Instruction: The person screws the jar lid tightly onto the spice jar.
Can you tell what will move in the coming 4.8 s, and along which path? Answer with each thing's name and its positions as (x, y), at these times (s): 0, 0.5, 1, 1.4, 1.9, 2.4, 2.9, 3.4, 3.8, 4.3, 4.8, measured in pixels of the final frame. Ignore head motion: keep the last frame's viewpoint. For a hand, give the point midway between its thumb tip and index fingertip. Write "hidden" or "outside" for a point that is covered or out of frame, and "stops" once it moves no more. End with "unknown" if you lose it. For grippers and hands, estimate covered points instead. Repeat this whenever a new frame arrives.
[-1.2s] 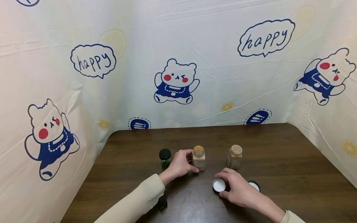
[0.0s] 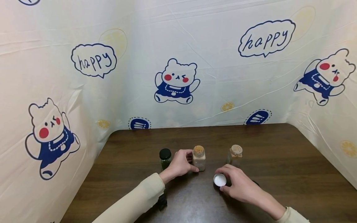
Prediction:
silver jar lid with white lining: (220, 180) (221, 177) (221, 174) (222, 172) (220, 168) (218, 165) (215, 160) (213, 157) (211, 155) stops
right hand: (212, 182) (213, 179) (213, 176) (213, 174) (213, 170) (210, 166) (207, 162) (205, 158) (204, 157) (203, 154) (202, 153)

